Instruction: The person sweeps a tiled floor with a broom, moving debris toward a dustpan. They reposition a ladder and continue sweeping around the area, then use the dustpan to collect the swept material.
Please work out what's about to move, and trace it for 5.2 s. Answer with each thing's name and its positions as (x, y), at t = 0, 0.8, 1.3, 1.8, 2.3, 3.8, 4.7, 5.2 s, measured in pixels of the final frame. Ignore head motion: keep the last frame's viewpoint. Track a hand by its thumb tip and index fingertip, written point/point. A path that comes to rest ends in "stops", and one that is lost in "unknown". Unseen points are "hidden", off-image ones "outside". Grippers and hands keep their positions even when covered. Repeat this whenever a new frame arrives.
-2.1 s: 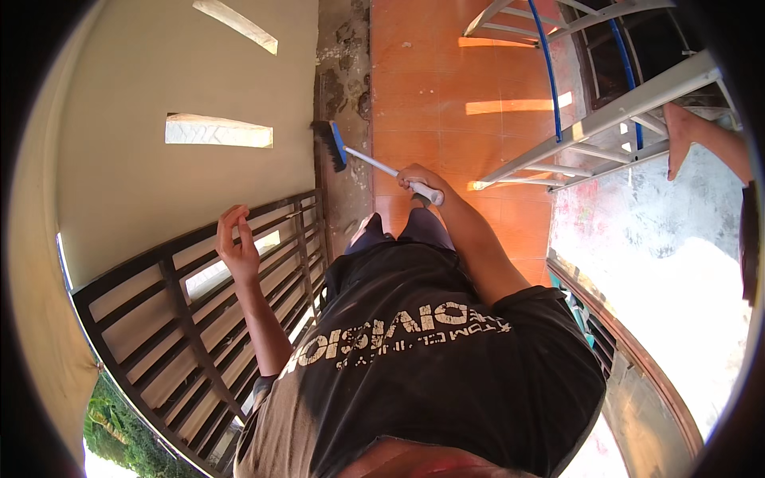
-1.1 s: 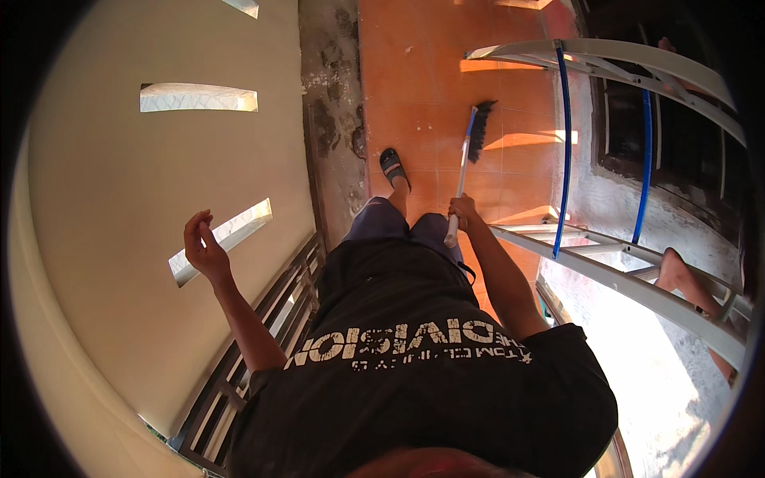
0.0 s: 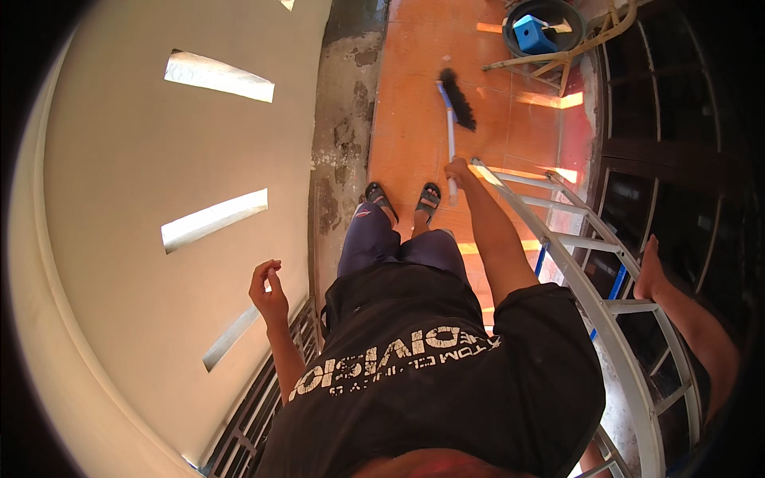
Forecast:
broom with blue head and white handle: (451, 129) (497, 110) (505, 41) (429, 53) (419, 41) (561, 71) (558, 69) (554, 80)
left hand: (270, 270)/(274, 262) (285, 50)/(291, 45) outside outside outside outside/(641, 5) (628, 20)/(631, 22) (636, 28)/(637, 31)
right hand: (443, 168)/(445, 163) (499, 156)/(497, 148) (522, 80)/(519, 76) (449, 84)/(443, 83) (437, 84)/(438, 79) (537, 65)/(531, 63) (532, 58)/(531, 60) (521, 58)/(520, 59)

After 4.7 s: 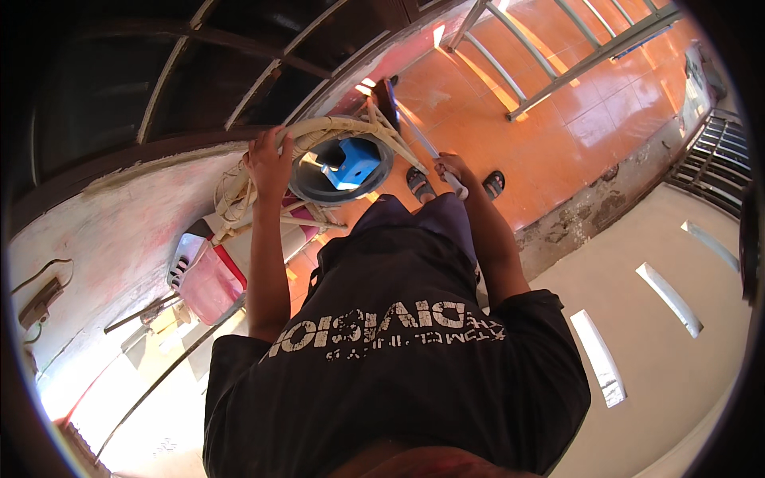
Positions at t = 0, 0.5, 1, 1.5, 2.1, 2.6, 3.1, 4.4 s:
broom with blue head and white handle: (412, 129) (438, 125) (434, 112) (480, 133) (545, 237) (529, 242) (429, 145) (432, 134)
left hand: (290, 136)/(283, 131) (288, 120)/(284, 116) (283, 123)/(282, 121) (276, 122)/(270, 126) (279, 110)/(271, 114) (283, 110)/(275, 114) (287, 118)/(284, 120) (286, 122)/(291, 122)
right hand: (434, 159)/(436, 158) (455, 170)/(457, 169) (432, 140)/(434, 144) (472, 165)/(474, 170) (517, 250)/(519, 248) (507, 289)/(515, 275) (420, 182)/(420, 179) (423, 175)/(423, 172)

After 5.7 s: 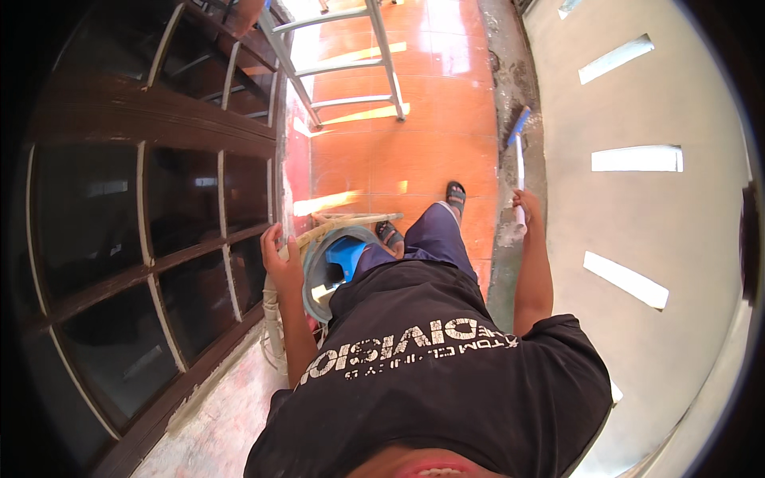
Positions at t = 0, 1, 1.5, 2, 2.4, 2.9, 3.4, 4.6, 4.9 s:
broom with blue head and white handle: (520, 161) (516, 91) (423, 81) (503, 74) (397, 53) (390, 57) (510, 49) (523, 43) (463, 61)
left hand: (291, 238)/(280, 225) (391, 197)/(385, 188) (360, 125)/(359, 118) (334, 118)/(332, 112) (362, 102)/(360, 99) (393, 89)/(391, 87) (399, 57)/(397, 55) (411, 38)/(409, 36) (418, 26)/(418, 23)
right hand: (514, 188)/(515, 190) (527, 113)/(527, 112) (455, 95)/(452, 97) (506, 93)/(508, 97) (421, 62)/(415, 63) (421, 74)/(415, 75) (530, 74)/(529, 74) (534, 68)/(533, 67) (494, 87)/(487, 84)

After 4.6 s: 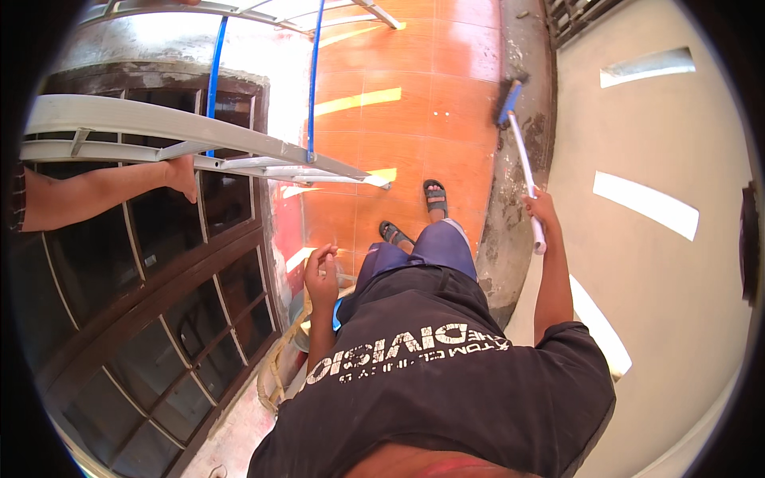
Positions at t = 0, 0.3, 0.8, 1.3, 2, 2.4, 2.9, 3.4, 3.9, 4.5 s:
broom with blue head and white handle: (522, 153) (427, 192) (490, 203) (434, 330) (477, 265) (474, 314) (531, 213) (519, 290) (533, 172) (532, 191)
left hand: (328, 256)/(329, 247) (336, 240)/(338, 231) (300, 221)/(304, 213) (327, 207)/(336, 202) (338, 215)/(347, 212) (341, 207)/(350, 201) (425, 191)/(433, 188) (460, 142)/(467, 140) (514, 31)/(522, 34) (530, 26)/(535, 31)
right hand: (521, 196)/(523, 191) (452, 236)/(450, 222) (482, 237)/(488, 233) (411, 355)/(414, 350) (454, 290)/(455, 287) (455, 319)/(453, 318) (517, 233)/(516, 234) (494, 296)/(494, 296) (508, 194)/(507, 192) (513, 185)/(511, 188)

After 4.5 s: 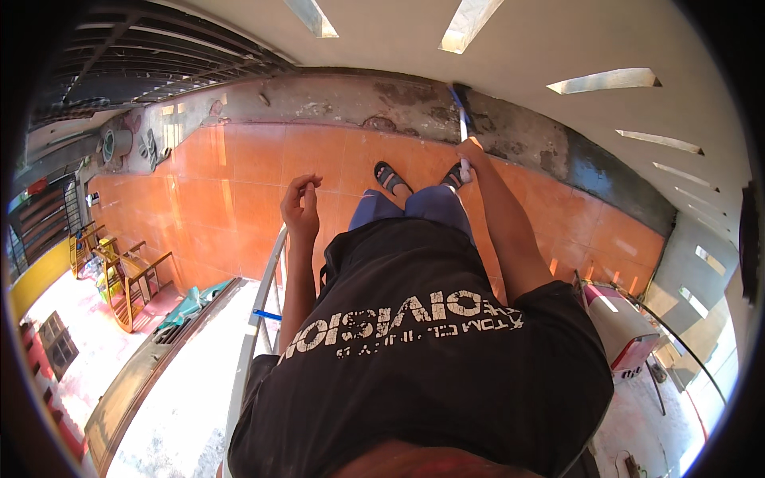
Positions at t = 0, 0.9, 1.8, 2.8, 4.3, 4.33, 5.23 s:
broom with blue head and white handle: (464, 129) (444, 119) (421, 85) (401, 76) (503, 136) (495, 133) (255, 135)
left hand: (309, 184)/(313, 177) (296, 197)/(298, 189) (347, 224)/(349, 218) (376, 220)/(376, 214) (339, 210)/(337, 202) (333, 214)/(330, 207) (307, 304)/(308, 312)
right hand: (458, 149)/(461, 151) (480, 155)/(480, 153) (472, 119)/(465, 103) (447, 102)/(441, 89) (535, 158)/(535, 160) (530, 153)/(530, 155) (285, 112)/(291, 106)

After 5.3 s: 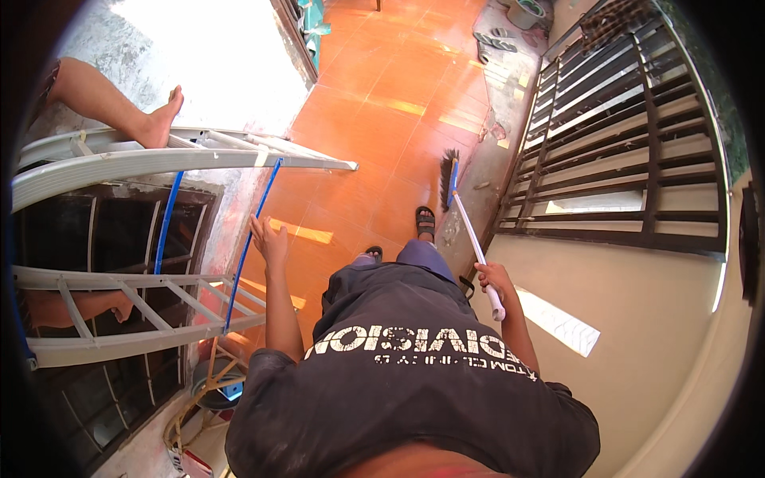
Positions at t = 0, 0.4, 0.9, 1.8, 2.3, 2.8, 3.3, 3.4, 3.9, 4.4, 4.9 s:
broom with blue head and white handle: (466, 222) (458, 173) (429, 184) (342, 235) (277, 216) (336, 220) (340, 190) (363, 205) (300, 200) (341, 223) (350, 225)
left hand: (279, 225)/(265, 216) (325, 277)/(317, 274) (354, 325)/(352, 323) (237, 277)/(243, 286) (236, 280)/(242, 290) (235, 279)/(242, 290) (234, 280)/(241, 290) (235, 280)/(241, 289) (234, 279)/(241, 290) stops
right hand: (476, 262)/(479, 268) (480, 198)/(484, 201) (461, 186)/(467, 188) (408, 239)/(402, 230) (313, 216)/(302, 211) (386, 212)/(372, 205) (390, 193)/(378, 186) (424, 203)/(410, 195) (359, 201)/(344, 191) (397, 225)/(383, 217) (411, 223)/(396, 215)

